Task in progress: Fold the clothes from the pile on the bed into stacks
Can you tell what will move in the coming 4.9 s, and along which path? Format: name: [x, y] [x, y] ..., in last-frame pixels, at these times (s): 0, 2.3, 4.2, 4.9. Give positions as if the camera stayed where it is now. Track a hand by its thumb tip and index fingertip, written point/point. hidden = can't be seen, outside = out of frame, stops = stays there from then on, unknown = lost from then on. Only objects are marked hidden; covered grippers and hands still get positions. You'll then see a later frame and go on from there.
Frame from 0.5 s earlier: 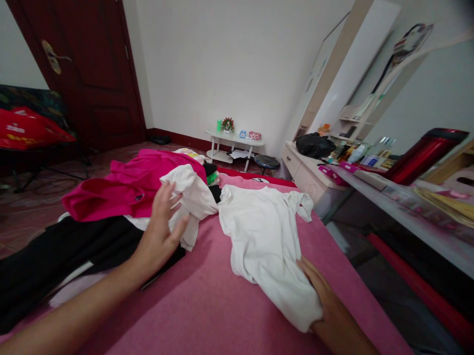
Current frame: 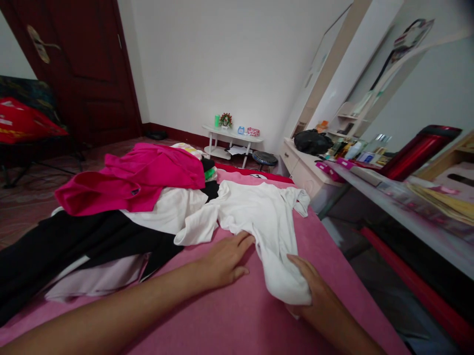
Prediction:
white long-sleeved shirt: [263, 225] [249, 228] [251, 238] [248, 232]
left hand: [246, 273]/[257, 239] [228, 158]/[233, 154] [241, 253]/[248, 241] [246, 229]/[243, 214]

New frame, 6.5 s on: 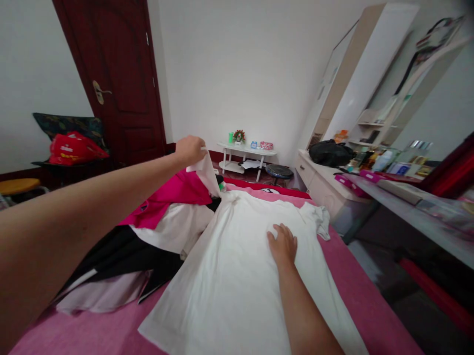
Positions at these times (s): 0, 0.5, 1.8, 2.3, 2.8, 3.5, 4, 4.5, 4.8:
white long-sleeved shirt: [256, 266] [264, 280] [245, 262] [239, 259] [267, 257] [266, 249] stops
left hand: [209, 151]/[207, 150] [255, 273]/[270, 274] [163, 305]/[166, 305] [178, 301]/[169, 303] [247, 315]/[239, 329] [249, 250]/[251, 234] stops
right hand: [272, 232]/[273, 226] [250, 237]/[245, 241] [261, 206]/[264, 209] unknown

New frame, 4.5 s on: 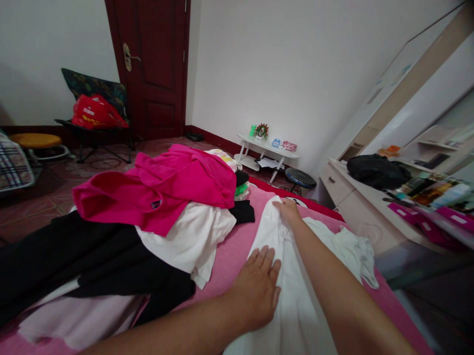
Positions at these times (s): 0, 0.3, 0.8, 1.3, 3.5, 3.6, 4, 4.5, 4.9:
white long-sleeved shirt: [293, 286] [291, 284] [297, 299] [302, 331] [317, 318] [320, 320] [316, 316] [320, 315] [315, 310]
left hand: [284, 289]/[281, 262] [286, 289]/[282, 261] [283, 289]/[282, 263] [277, 287]/[283, 264] [284, 250]/[295, 248] [288, 258]/[299, 249] [303, 288]/[297, 259] [305, 285]/[297, 258] [304, 284]/[296, 258]
right hand: [275, 200]/[276, 203] [276, 200]/[277, 197] [274, 211]/[276, 202] [299, 322]/[283, 315] outside outside [339, 325]/[335, 308] unknown

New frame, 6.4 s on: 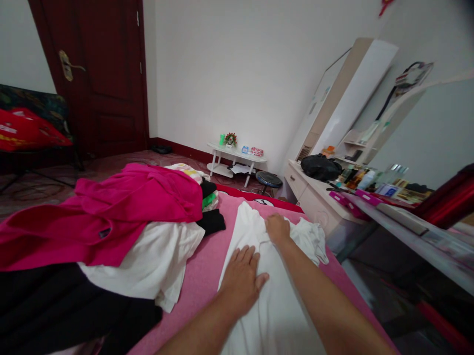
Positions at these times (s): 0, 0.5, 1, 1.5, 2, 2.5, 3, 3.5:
white long-sleeved shirt: [276, 281] [281, 294] [283, 295] [279, 293] [281, 300] [279, 298] [281, 293] [278, 297]
left hand: [267, 273]/[262, 254] [257, 270]/[261, 256] [257, 270]/[262, 256] [243, 243]/[243, 235] [246, 251]/[248, 240] [247, 259]/[251, 246] [245, 264]/[257, 257] [246, 262]/[257, 257]
right hand: [270, 220]/[270, 219] [306, 253]/[314, 263] [328, 226]/[329, 230] outside/[238, 310] outside outside/[250, 353] [327, 238]/[323, 239] [323, 209]/[322, 206]

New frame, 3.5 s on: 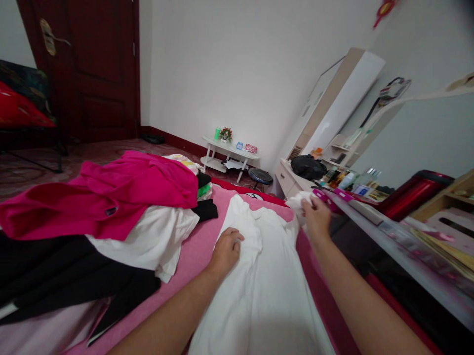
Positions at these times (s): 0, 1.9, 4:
white long-sleeved shirt: [261, 271] [249, 276] [242, 268]
right hand: [302, 201]/[302, 198] [264, 288]/[256, 273] [248, 228]/[252, 219]

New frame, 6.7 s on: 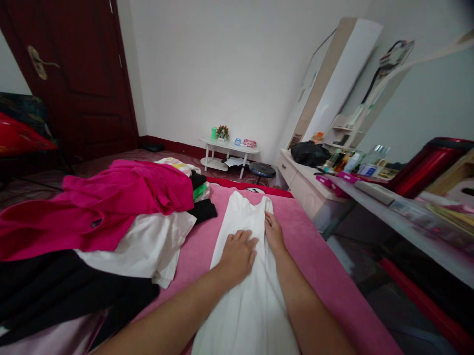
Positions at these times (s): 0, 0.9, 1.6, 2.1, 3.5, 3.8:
white long-sleeved shirt: [250, 271] [252, 255] [247, 281] [247, 292] [244, 294] [243, 292]
left hand: [256, 252]/[259, 239] [254, 257]/[265, 245] [246, 245]/[255, 244] [229, 262]/[244, 260] [227, 305]/[242, 287] [229, 319]/[250, 327]
right hand: [268, 217]/[267, 211] [261, 205]/[263, 201] [248, 224]/[244, 216] [273, 312]/[257, 290] outside outside

